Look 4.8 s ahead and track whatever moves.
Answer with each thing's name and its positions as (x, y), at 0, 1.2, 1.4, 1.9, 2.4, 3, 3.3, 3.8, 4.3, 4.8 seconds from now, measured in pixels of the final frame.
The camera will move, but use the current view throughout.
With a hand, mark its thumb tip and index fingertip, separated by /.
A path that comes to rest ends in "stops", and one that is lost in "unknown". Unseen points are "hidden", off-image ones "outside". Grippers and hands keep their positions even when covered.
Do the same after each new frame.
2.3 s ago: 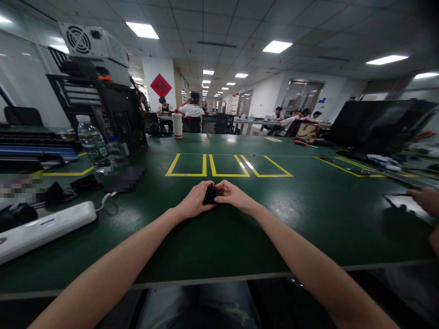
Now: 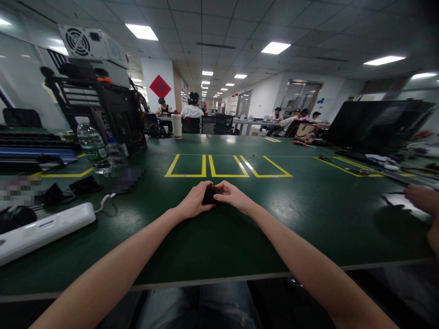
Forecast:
black computer mouse: (209, 195) (205, 191) (205, 191) (151, 224) (64, 266) (108, 240) (195, 197) (214, 194) stops
left hand: (214, 206)/(215, 185) (212, 200)/(207, 181) (213, 202)/(208, 184) (157, 236)/(163, 209) (69, 275)/(76, 237) (114, 249)/(120, 219) (201, 209)/(201, 189) (220, 208)/(221, 185) stops
right hand: (215, 198)/(215, 190) (218, 209)/(218, 190) (218, 206)/(215, 194) (161, 233)/(158, 212) (79, 265)/(81, 241) (108, 251)/(117, 227) (199, 203)/(198, 194) (219, 196)/(218, 190) (218, 200)/(217, 190) (217, 196)/(215, 192)

